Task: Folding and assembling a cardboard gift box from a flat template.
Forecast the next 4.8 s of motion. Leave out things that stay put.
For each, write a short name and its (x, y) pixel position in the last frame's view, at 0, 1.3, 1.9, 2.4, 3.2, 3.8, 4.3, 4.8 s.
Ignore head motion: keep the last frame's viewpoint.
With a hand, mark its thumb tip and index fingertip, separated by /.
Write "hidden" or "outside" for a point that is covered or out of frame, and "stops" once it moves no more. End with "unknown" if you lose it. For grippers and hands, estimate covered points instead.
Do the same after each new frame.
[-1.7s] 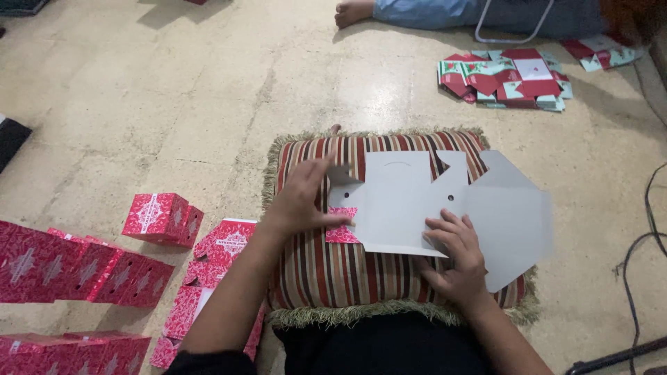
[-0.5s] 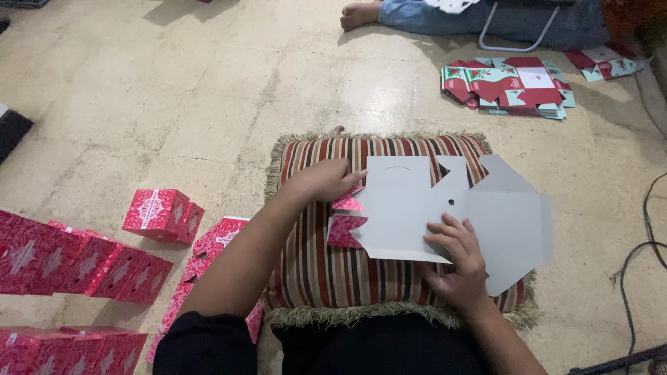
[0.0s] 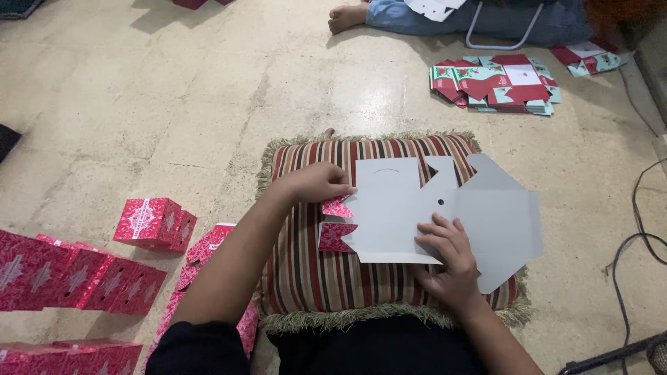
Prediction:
left hand: (355, 190)/(338, 197) (337, 187)/(326, 203) (331, 188)/(318, 206) (328, 184)/(320, 205) (322, 219)/(329, 201) (339, 194)/(335, 188) (331, 209)/(324, 201) (356, 268)/(348, 193)

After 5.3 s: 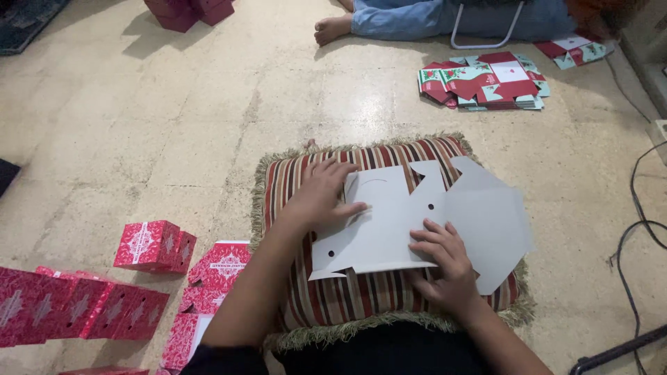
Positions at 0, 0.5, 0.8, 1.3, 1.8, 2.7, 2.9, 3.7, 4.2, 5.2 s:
left hand: (366, 209)/(358, 168) (371, 223)/(369, 215) (378, 251)/(369, 236) (377, 239)/(381, 212) (385, 239)/(380, 211) (409, 188)/(395, 196) (409, 188)/(398, 196) (403, 189)/(384, 202) (399, 192)/(373, 206) (359, 260)/(350, 226)
right hand: (408, 265)/(413, 248) (414, 257)/(419, 230) (410, 253)/(425, 217) (408, 247)/(411, 215) (400, 240)/(402, 198) (401, 242)/(400, 204) (401, 242)/(400, 204) (401, 243)/(401, 205) (401, 242)/(401, 204) (404, 241)/(409, 200)

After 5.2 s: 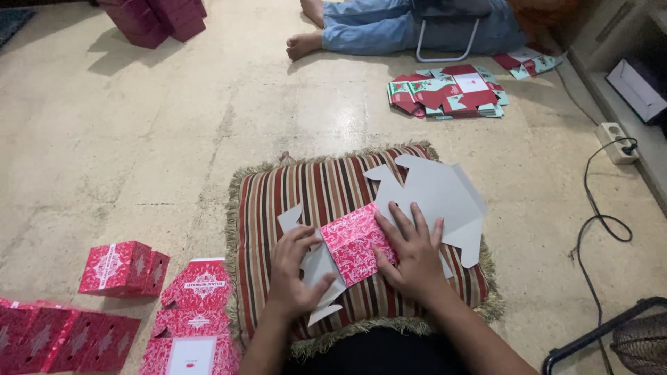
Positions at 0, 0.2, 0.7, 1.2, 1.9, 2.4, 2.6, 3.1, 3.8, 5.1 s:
pink patterned cardboard gift box template with white inside: (375, 235) (377, 233) (379, 234) (380, 234) (378, 229) (378, 227) (378, 229) (381, 229) (379, 222) (377, 223)
left hand: (331, 271)/(322, 238) (338, 268)/(324, 237) (347, 267)/(341, 228) (360, 277)/(361, 241) (355, 262)/(360, 233) (354, 259)/(360, 233) (353, 258)/(357, 233) (335, 263)/(330, 262) (329, 269)/(335, 241) (371, 266)/(376, 255)
right hand: (375, 249)/(378, 209) (385, 240)/(392, 207) (376, 244)/(388, 225) (384, 259)/(387, 240) (364, 312)/(363, 270) (363, 315)/(355, 271) (364, 314)/(354, 273) (367, 320)/(364, 271) (389, 259)/(423, 204) (397, 265)/(403, 211)

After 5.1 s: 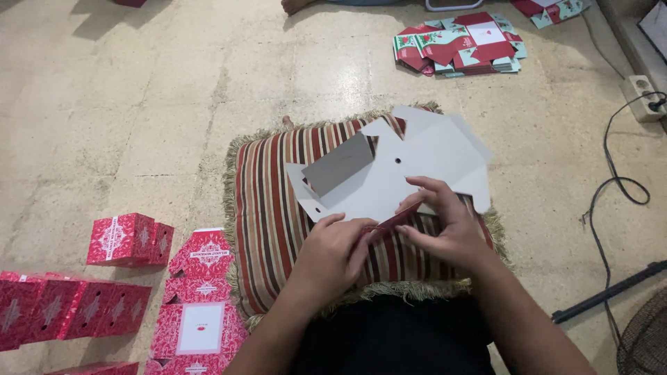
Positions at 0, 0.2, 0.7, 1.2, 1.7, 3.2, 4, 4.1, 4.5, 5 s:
pink patterned cardboard gift box template with white inside: (379, 191) (382, 192) (379, 193) (380, 191) (378, 192) (378, 193) (352, 188) (355, 194) (355, 197) (364, 192)
left hand: (373, 236)/(378, 225) (370, 238)/(376, 227) (361, 234)/(362, 227) (377, 237)/(363, 236) (382, 227)/(369, 233) (314, 173)/(316, 158) (361, 236)/(363, 216) (370, 243)/(366, 224) (380, 231)/(372, 234) (365, 250)/(365, 230)
right hand: (401, 234)/(408, 178) (401, 225)/(398, 171) (398, 236)/(379, 185) (389, 236)/(381, 230) (385, 234)/(382, 230) (396, 239)/(387, 219) (428, 202)/(423, 191) (412, 236)/(409, 220) (368, 273)/(393, 264) (394, 241)/(403, 239)

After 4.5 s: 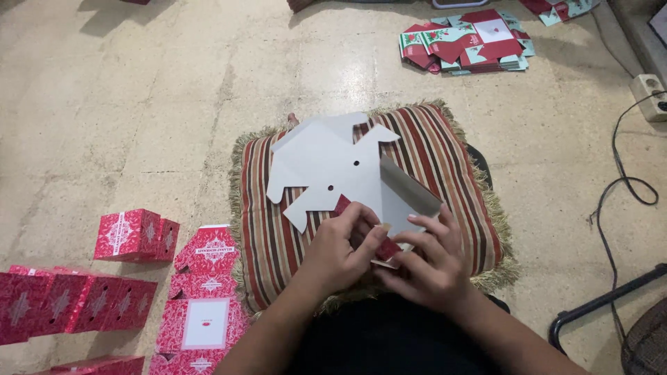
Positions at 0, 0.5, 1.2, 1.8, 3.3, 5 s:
pink patterned cardboard gift box template with white inside: (361, 194) (369, 189) (359, 189) (356, 190) (344, 196) (339, 199)
left hand: (385, 228)/(377, 231) (370, 247)/(370, 227) (379, 206)/(384, 200) (391, 211)/(386, 207) (381, 226)/(377, 221) (388, 225)/(383, 225)
right hand: (373, 270)/(398, 261) (399, 238)/(408, 236) (418, 210)/(424, 196) (404, 231)/(414, 199) (389, 271)/(397, 208) unknown

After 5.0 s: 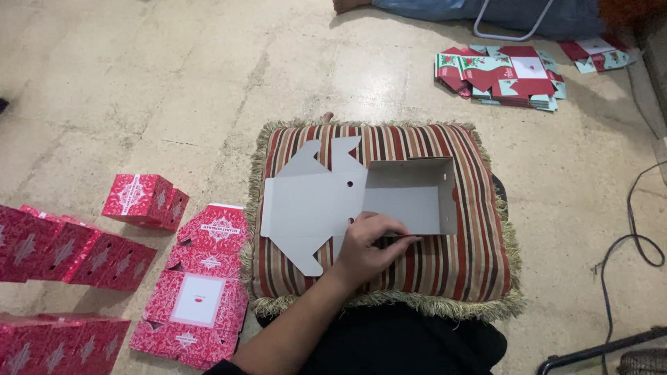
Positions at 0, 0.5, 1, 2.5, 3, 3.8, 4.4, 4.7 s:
left hand: (415, 237)/(411, 235) (412, 241)/(409, 241) (414, 240)/(410, 239) (346, 293)/(312, 316) (257, 244)/(252, 283) (272, 230)/(292, 208) (267, 235)/(299, 224) (319, 272)/(296, 259)

